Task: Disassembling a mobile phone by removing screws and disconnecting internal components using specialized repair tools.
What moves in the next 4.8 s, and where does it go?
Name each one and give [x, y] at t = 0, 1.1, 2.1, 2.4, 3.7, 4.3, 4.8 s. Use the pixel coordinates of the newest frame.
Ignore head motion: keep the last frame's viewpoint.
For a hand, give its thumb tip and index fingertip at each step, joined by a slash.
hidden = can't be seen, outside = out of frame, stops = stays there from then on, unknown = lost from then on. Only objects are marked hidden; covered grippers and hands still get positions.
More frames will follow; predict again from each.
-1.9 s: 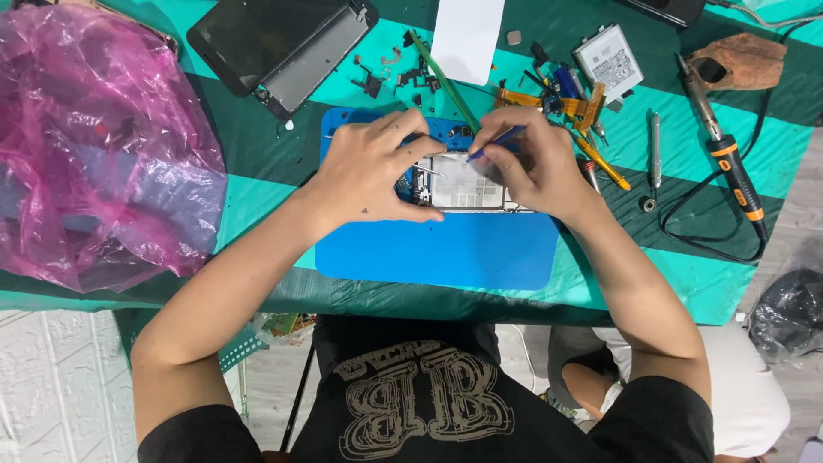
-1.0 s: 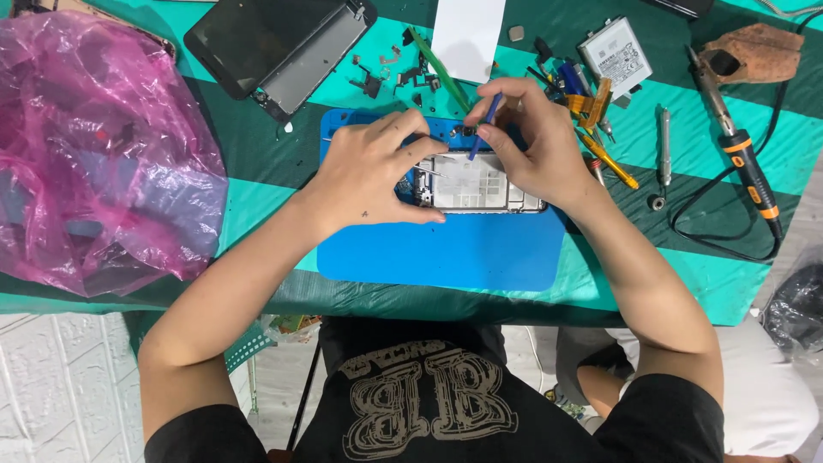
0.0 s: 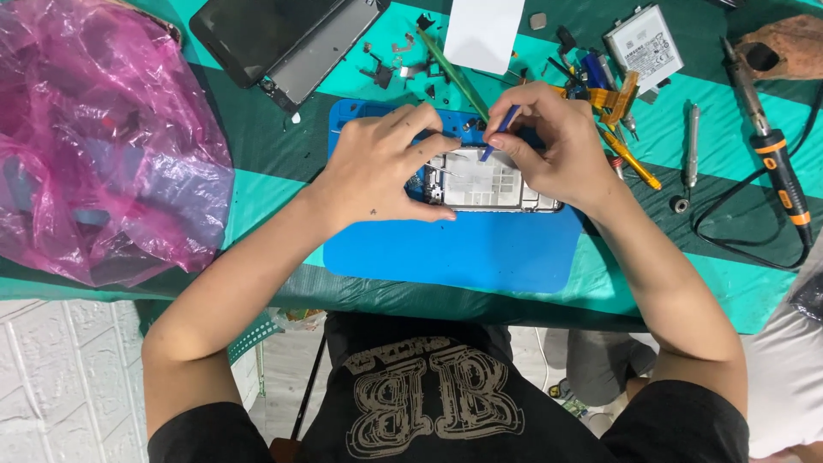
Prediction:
left hand: [459, 216]/[454, 140] [460, 211]/[442, 152] stops

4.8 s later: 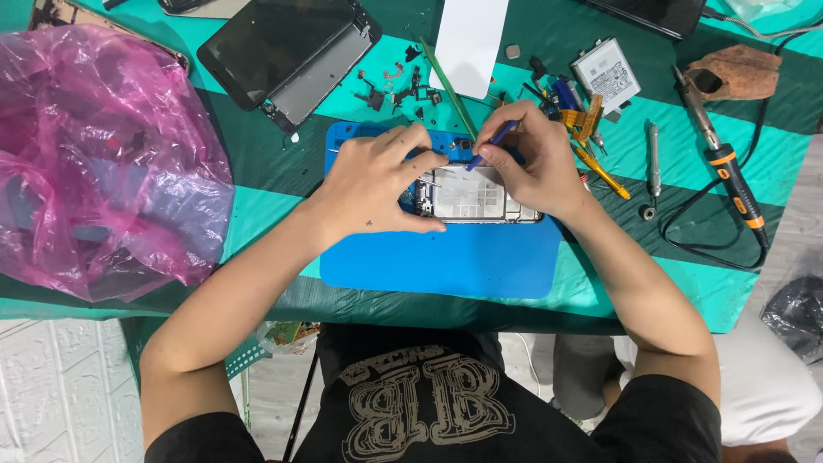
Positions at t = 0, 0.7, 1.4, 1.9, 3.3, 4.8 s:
left hand: [448, 226]/[430, 170] [448, 227]/[431, 169] [447, 226]/[430, 170] [449, 227]/[429, 170] [448, 226]/[434, 170] [442, 169]/[435, 157]
right hand: [479, 143]/[482, 132] [472, 152]/[487, 158] [473, 149]/[480, 133] [472, 157]/[473, 140] [474, 155]/[487, 151] [485, 142]/[501, 130]

